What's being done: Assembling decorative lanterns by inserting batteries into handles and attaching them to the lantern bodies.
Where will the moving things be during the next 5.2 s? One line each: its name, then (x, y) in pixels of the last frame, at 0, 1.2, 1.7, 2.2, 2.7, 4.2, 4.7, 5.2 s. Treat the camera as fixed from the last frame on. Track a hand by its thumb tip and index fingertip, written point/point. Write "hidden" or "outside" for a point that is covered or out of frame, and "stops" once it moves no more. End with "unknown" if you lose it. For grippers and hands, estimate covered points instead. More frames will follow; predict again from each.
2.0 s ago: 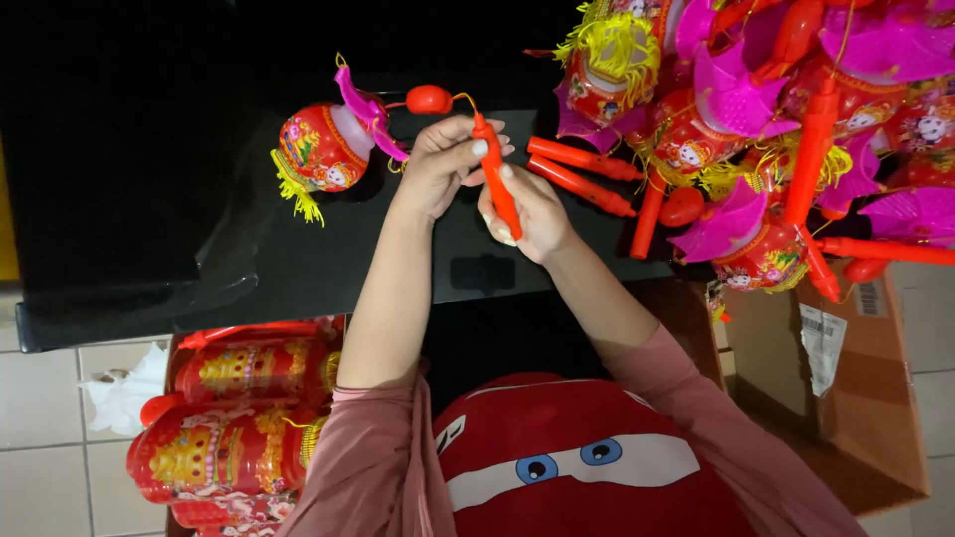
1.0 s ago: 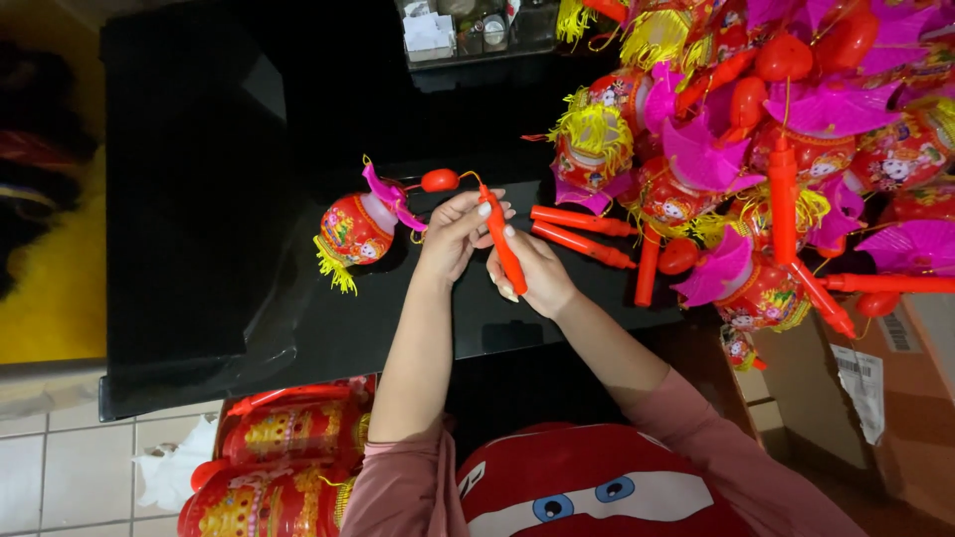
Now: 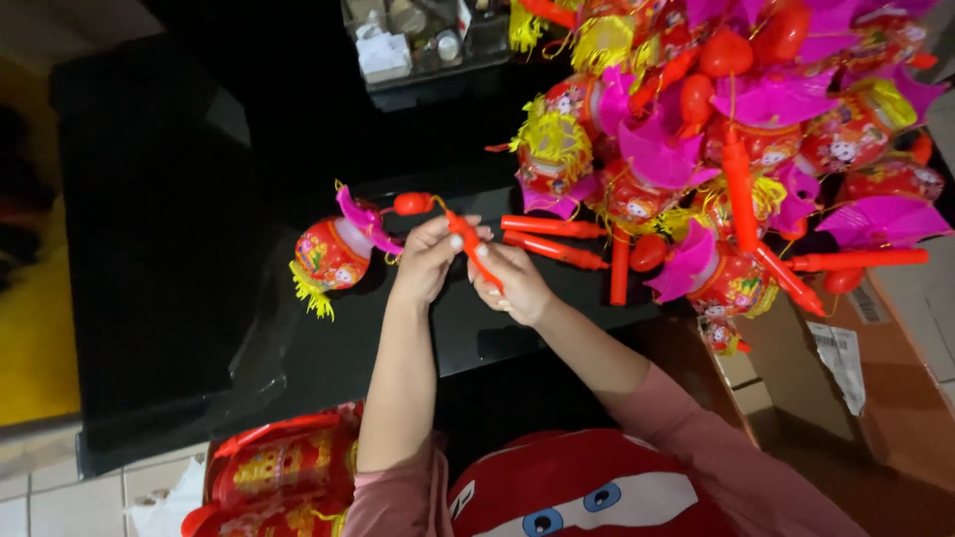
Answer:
red lantern with pink roof and yellow fringe: (339, 251) (315, 243) (312, 245) stops
red plastic handle tube: (480, 260) (471, 234) (471, 224) (470, 225) (468, 230) (420, 228) (482, 163) (444, 233)
left hand: (466, 239)/(475, 217) (429, 215)/(438, 193) (423, 213)/(428, 189) (419, 212)/(428, 188) (419, 210)/(427, 189) (403, 196)/(426, 187) stops
right hand: (479, 247)/(469, 273) (481, 251)/(481, 233) (488, 243)/(492, 217) (494, 243)/(495, 209) (495, 242)/(480, 240) (409, 229)/(416, 214) (471, 155)/(465, 147) (434, 239)/(425, 202)

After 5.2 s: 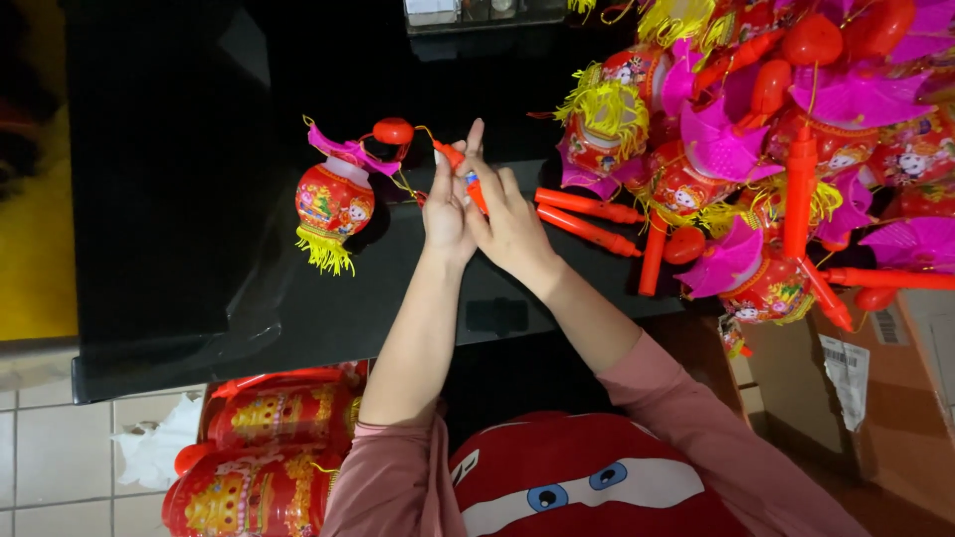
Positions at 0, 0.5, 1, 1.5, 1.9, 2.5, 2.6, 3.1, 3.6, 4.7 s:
red plastic handle tube: (479, 197) (483, 197) (508, 199) (476, 189) (488, 198) (486, 201) (489, 200) stops
blue and white battery: (470, 178) (500, 181) stops
left hand: (441, 154)/(466, 143) (431, 151)/(450, 136) (445, 157)/(455, 142) (432, 160)/(441, 137) (443, 164)/(443, 139) (438, 162)/(444, 137) (441, 164)/(447, 139) (444, 165)/(444, 139) (444, 162)/(441, 136) (452, 170)/(449, 142)
right hand: (468, 202)/(464, 161) (477, 212)/(479, 155) (496, 227)/(510, 204) (491, 212)/(488, 204) (499, 221)/(500, 195) (491, 223)/(496, 202) (504, 218)/(505, 198) (486, 216)/(500, 197) (486, 217)/(505, 198) (498, 210)/(505, 213)

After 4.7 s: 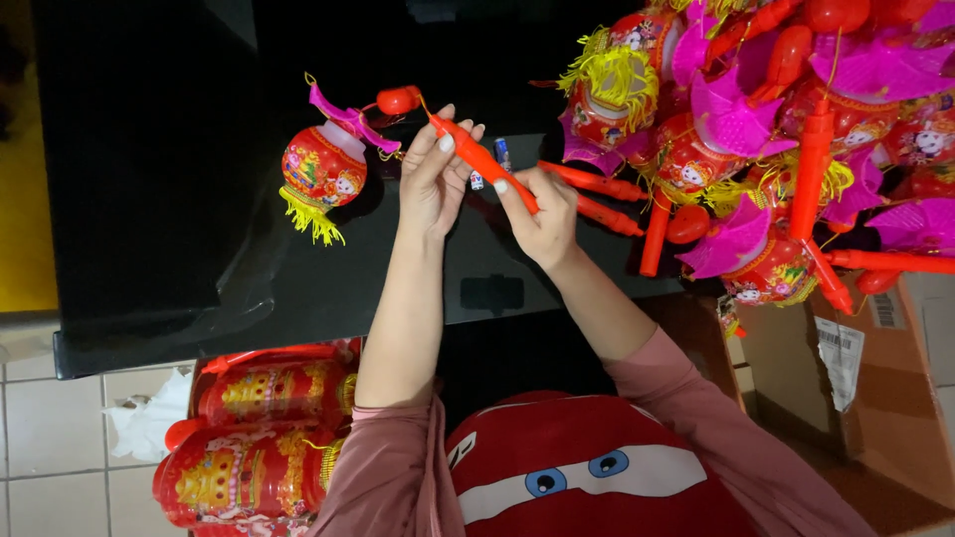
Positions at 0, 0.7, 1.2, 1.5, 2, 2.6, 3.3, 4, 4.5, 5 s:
red lantern with pink roof and yellow fringe: (325, 161) (328, 159) (537, 214) (533, 214) (574, 185) (609, 180) (613, 186) (597, 159) (591, 154) (591, 173)
red plastic handle tube: (495, 175) (501, 166) (585, 148) (733, 118) (789, 154) (745, 212) (708, 208) (662, 211) (618, 226) (600, 247)
left hand: (451, 139)/(449, 110) (457, 142)/(451, 109) (500, 261)/(360, 169) (569, 265)/(552, 213) (573, 254)/(569, 183) (606, 273)/(581, 174) (603, 270)/(588, 173) (642, 268)/(628, 197) (614, 213)/(634, 224) (523, 231)/(489, 138)
right hand: (500, 183)/(506, 187) (495, 176)/(505, 156) (575, 178)/(592, 128) (748, 192)/(705, 133) (790, 201)/(767, 152) (629, 224)/(670, 172) (637, 213)/(678, 152) (606, 221)/(625, 167) (597, 219)/(606, 168) (608, 215)/(618, 150)

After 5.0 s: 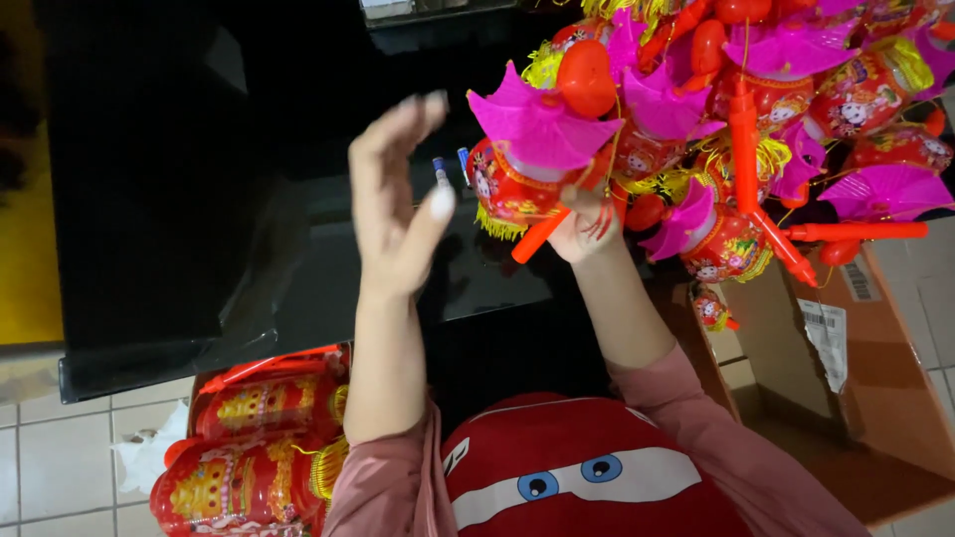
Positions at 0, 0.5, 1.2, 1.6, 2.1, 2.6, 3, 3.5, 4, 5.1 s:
red lantern with pink roof and yellow fringe: (533, 157) (530, 169) (522, 162) (477, 166) (451, 150) (467, 186) (488, 233) (632, 278) (885, 401) (736, 332)
red plastic handle tube: (549, 224) (549, 236) (556, 221) (532, 212) (530, 171) (578, 175) (582, 274) (695, 268) (947, 427) hidden
left hand: (447, 192)/(411, 115) (493, 157)/(448, 93) (396, 219)/(417, 222) (506, 221)/(459, 145) (445, 171)/(452, 151) (477, 243)/(438, 146) (475, 275)/(437, 191) (625, 345)/(608, 238) (646, 283)/(647, 250) (621, 118)/(540, 54)
right hand: (553, 194)/(554, 134) (564, 185)/(554, 146) (564, 180)/(555, 147) (517, 169)/(499, 143) (532, 171)/(516, 147) (534, 203)/(542, 154) (555, 255)/(558, 218) (639, 381)/(671, 257) (894, 446)/(910, 409) (738, 316)/(737, 333)

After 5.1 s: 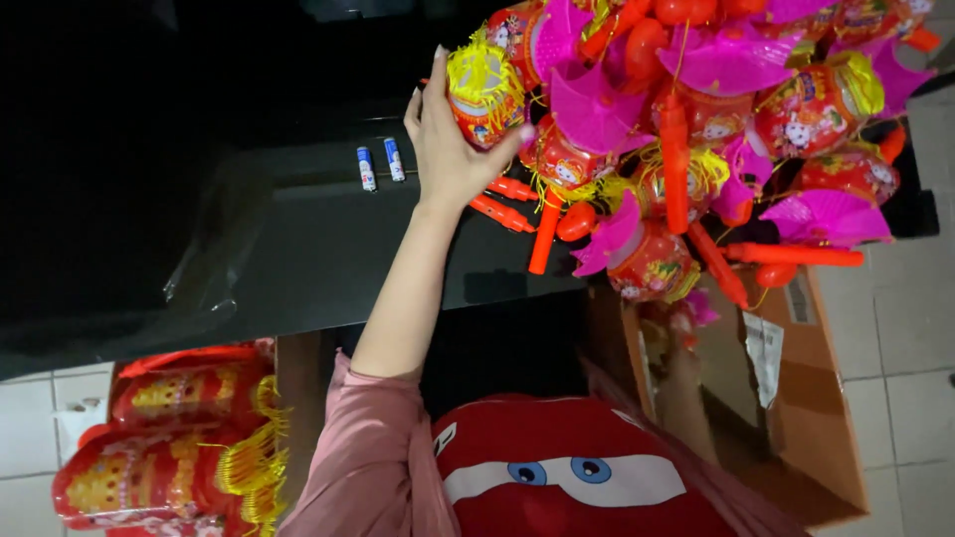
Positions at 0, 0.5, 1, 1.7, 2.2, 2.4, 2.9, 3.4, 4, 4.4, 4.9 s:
red lantern with pink roof and yellow fringe: (486, 101) (392, 53) (352, 89) (299, 135) (368, 148) (377, 132) (365, 149) (350, 163) (363, 238) (366, 234) (345, 183)
left hand: (530, 134)/(443, 57) (437, 76)/outside unknown
right hand: (675, 328)/(676, 342) (815, 423)/(862, 455) (433, 222)/(503, 161) (412, 218)/(420, 123) (371, 169)/(372, 141) (394, 131)/(398, 105) (397, 116)/(395, 85) (383, 149)/(371, 126) (359, 199)/(366, 159) (367, 203)/(372, 156) (361, 160)/(367, 121)

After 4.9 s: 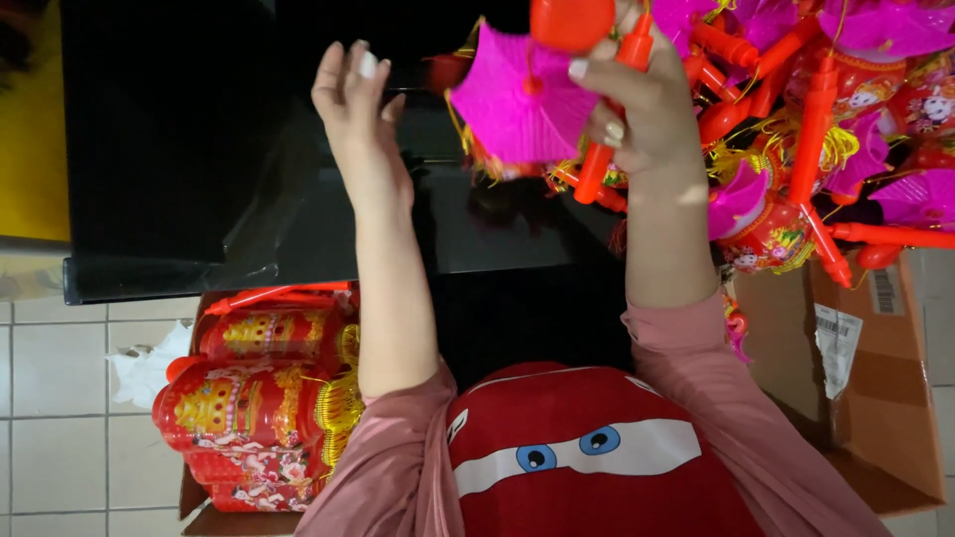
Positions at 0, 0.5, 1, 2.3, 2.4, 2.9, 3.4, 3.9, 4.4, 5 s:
red lantern with pink roof and yellow fringe: (519, 107) (487, 82) (499, 76) (549, 58) (550, 64) (553, 55) (544, 74) (502, 67) (464, 72) (466, 82)
left hand: (378, 77)/(352, 48) (520, 128)/(432, 45) (488, 113)/(430, 55) (414, 109)/(388, 84) (446, 109)/(410, 77) (520, 148)/(511, 151) (465, 98)/(441, 54) (529, 140)/(446, 49) (436, 100)/(428, 51) (432, 101)/(432, 51)
right hand: (571, 71)/(585, 31) (571, 55)/(567, 11) (525, 138)/(540, 23) (550, 104)/(583, 23) (548, 107)/(583, 15) (544, 100)/(582, 25) (535, 127)/(560, 36) (499, 123)/outside (559, 103)/(554, 57) (546, 100)/(571, 96)

